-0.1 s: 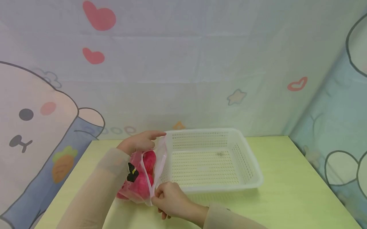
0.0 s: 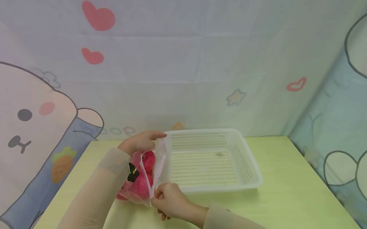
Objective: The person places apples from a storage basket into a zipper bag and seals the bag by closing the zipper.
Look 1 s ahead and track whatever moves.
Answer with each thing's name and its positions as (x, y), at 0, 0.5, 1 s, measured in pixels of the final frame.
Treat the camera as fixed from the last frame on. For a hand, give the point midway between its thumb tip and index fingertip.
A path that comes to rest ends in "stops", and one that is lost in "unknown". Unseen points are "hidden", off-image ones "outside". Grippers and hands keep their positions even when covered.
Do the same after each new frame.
clear zipper bag with pink zip: (144, 176) (141, 175) (137, 168)
red apple: (146, 160) (143, 161) (137, 156)
left hand: (159, 138) (156, 140) (146, 130)
right hand: (156, 198) (155, 198) (151, 190)

